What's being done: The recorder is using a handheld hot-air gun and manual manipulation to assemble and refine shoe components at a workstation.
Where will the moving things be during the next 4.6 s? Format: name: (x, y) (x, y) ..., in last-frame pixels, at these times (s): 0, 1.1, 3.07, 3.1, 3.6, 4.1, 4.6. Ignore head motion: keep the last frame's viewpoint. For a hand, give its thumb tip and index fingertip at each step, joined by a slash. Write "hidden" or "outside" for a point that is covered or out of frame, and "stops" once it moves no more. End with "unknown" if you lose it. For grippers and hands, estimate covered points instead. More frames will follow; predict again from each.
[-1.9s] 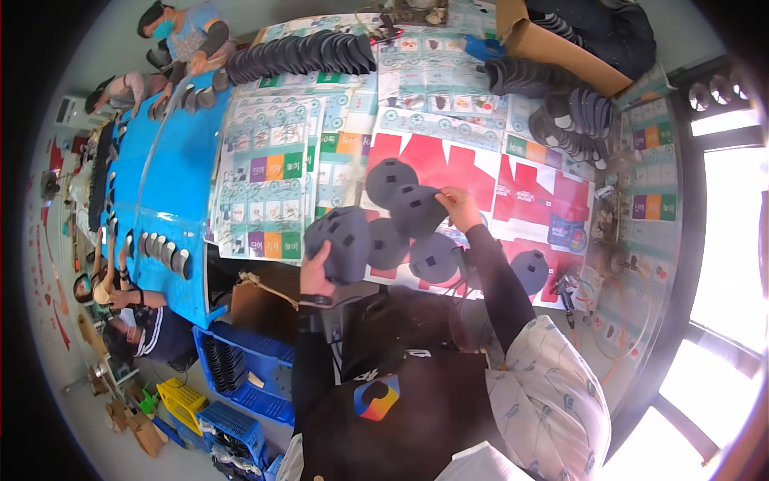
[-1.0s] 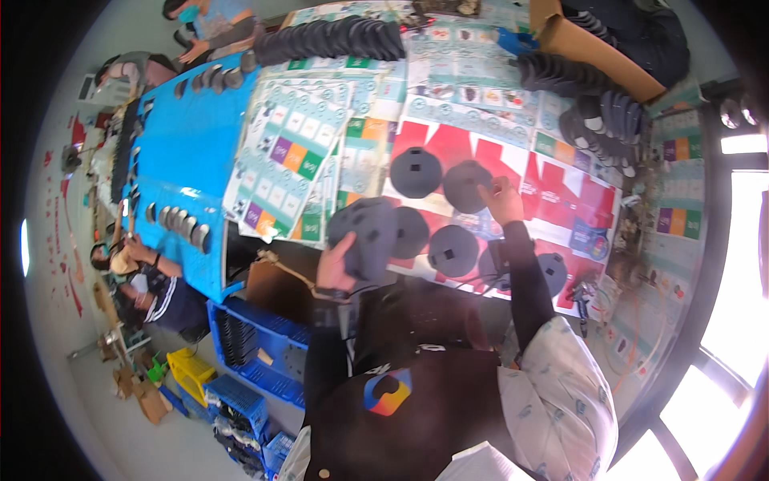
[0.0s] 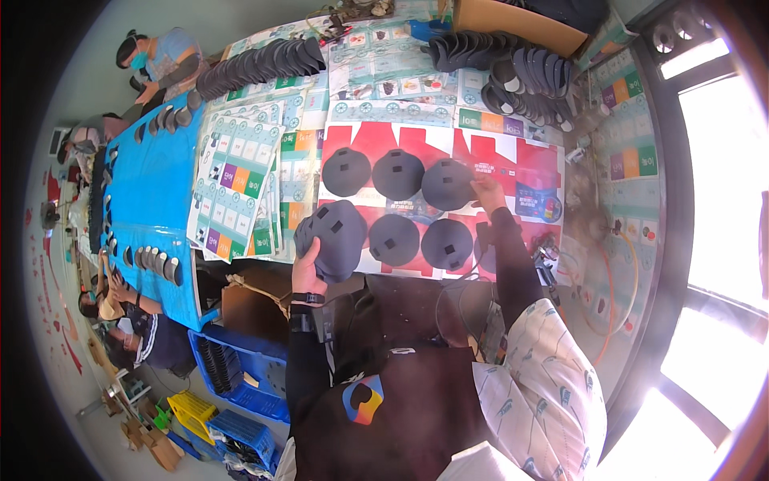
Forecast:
stack of dark round fabric pieces: (332, 239) (378, 231) (282, 372) (282, 370) (278, 377) stops
dark round fabric piece: hidden (397, 229) (503, 192) stops
left hand: (317, 238)/(318, 225) (373, 221)/(371, 206) (274, 381)/(277, 386) (273, 380)/(275, 384) (379, 279)/(386, 275) (466, 226)/(465, 246) (383, 157)/(396, 156)
right hand: (472, 181)/(473, 177) (412, 215)/(418, 211) (528, 267)/(526, 261) (530, 274)/(528, 266) (509, 247)/(502, 237) (513, 204)/(504, 200) (452, 190)/(443, 196)

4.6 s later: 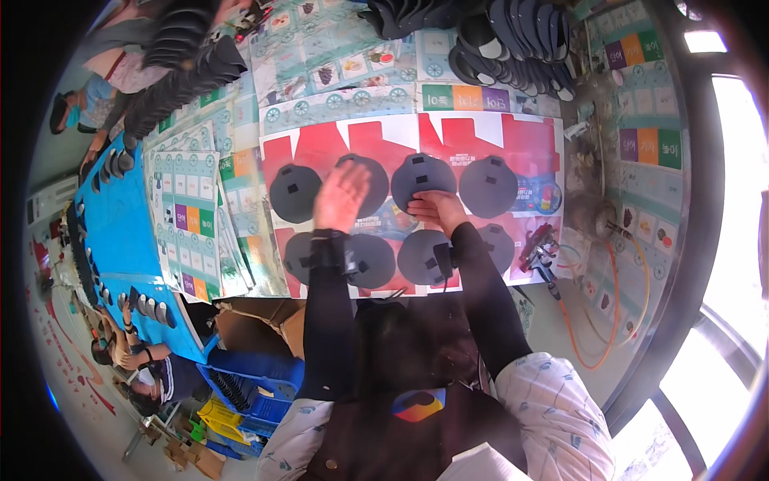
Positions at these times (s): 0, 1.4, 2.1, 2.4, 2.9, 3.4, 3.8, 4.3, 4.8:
air gun with hoses: (540, 251) (542, 248) (528, 277) (517, 272) (521, 277) (515, 284) (507, 291) (488, 299) (459, 294)
left hand: (333, 171)/(349, 163) (300, 312)/(307, 306) (301, 326)/(308, 319) (304, 325)/(311, 321) (310, 329)/(316, 326) (309, 329)/(315, 323) (311, 330)/(318, 324) (311, 333)/(318, 331) (304, 348)/(309, 343)
right hand: (425, 191)/(416, 195) (533, 261)/(540, 247) (522, 284)/(517, 275) (516, 277)/(515, 267) (518, 275)/(520, 263) (516, 285)/(517, 274) (508, 296)/(507, 288) (485, 304)/(490, 288) (462, 292)/(466, 281)

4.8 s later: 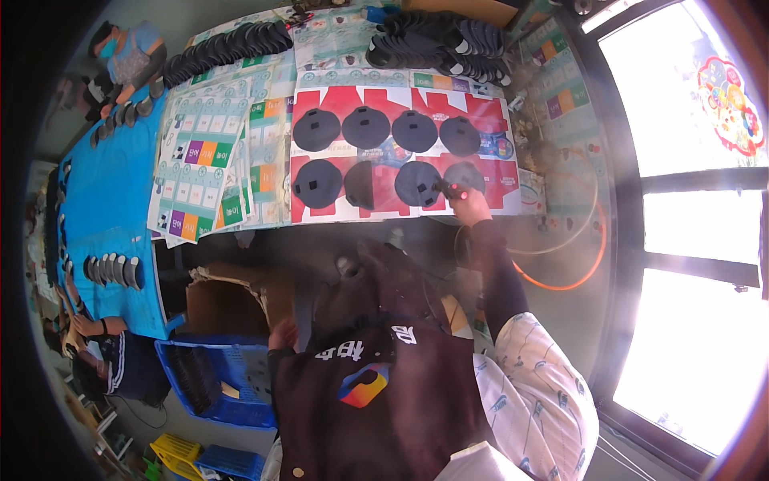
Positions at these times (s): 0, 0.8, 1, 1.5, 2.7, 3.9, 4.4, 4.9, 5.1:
air gun with hoses: (451, 191) (457, 194) (441, 203) (402, 180) (406, 179) (341, 182) (344, 180) (337, 115) (338, 111)
left hand: (282, 321)/(287, 319) (280, 306)/(284, 304) (283, 309)/(286, 307) (289, 322)/(293, 318) (293, 327)/(298, 325) (326, 350)/(331, 348) (317, 346)/(321, 343) (317, 348)/(320, 346) (318, 352)/(321, 349)
right hand: (452, 197)/(453, 192) (455, 202)/(458, 192) (447, 213)/(447, 205) (404, 191)/(408, 184) (407, 188)/(409, 182) (341, 185)/(338, 178) (352, 188)/(350, 179) (344, 128)/(347, 127) (340, 121)/(342, 119)

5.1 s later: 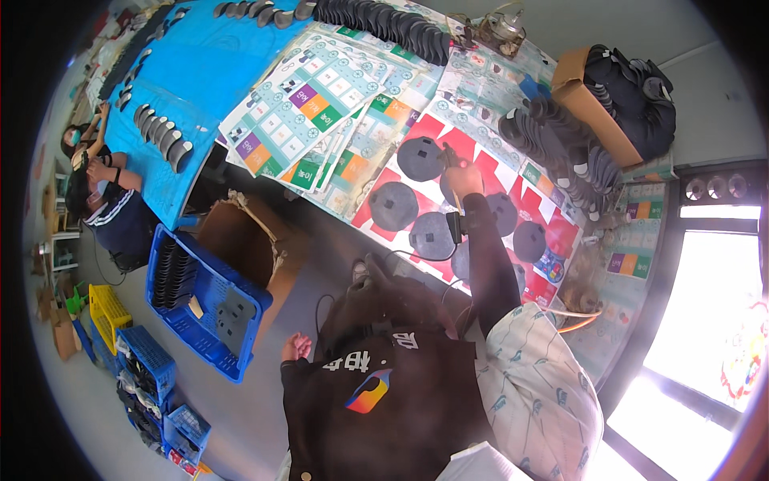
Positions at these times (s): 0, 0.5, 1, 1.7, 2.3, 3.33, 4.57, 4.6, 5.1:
air gun with hoses: (452, 159) (452, 164) (448, 179) (480, 199) (506, 211) (522, 233) (546, 264) (544, 263) (560, 261)
left hand: (296, 333)/(299, 331) (301, 330)/(304, 329) (304, 330)/(306, 329) (295, 311)/(297, 312) (300, 314)/(303, 313) (286, 291)/(291, 291) (308, 299)/(309, 298) (309, 301)/(310, 300) (309, 277)/(312, 280)
right hand: (448, 170)/(451, 167) (450, 170)/(454, 170) (448, 192)/(450, 195) (480, 212)/(481, 210) (495, 214)/(495, 213) (515, 238)/(515, 234) (534, 267)/(534, 266) (531, 267)/(531, 267) (550, 262)/(552, 259)

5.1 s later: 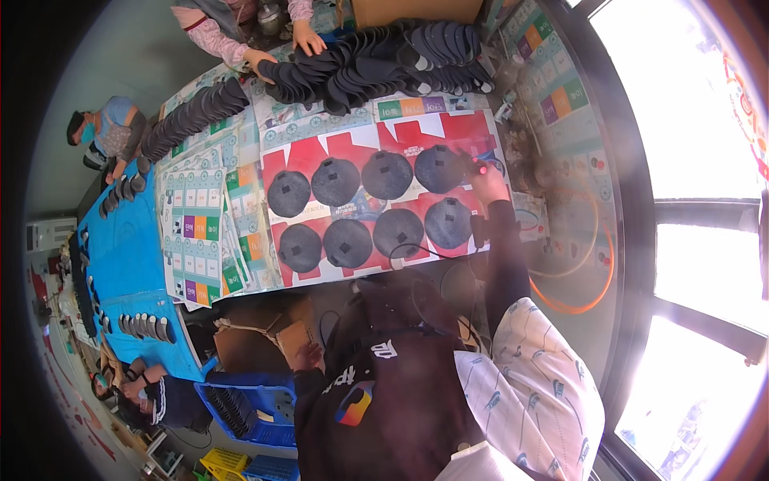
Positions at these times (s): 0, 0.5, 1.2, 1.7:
air gun with hoses: (472, 167) (471, 186) (509, 199) (504, 212)
left hand: (304, 341)/(310, 339) (308, 343)/(314, 341) (300, 332)/(299, 330) (304, 248)/(306, 232)
right hand: (469, 173)/(472, 166) (469, 190)/(471, 188) (498, 212)/(507, 197) (453, 234)/(452, 220)

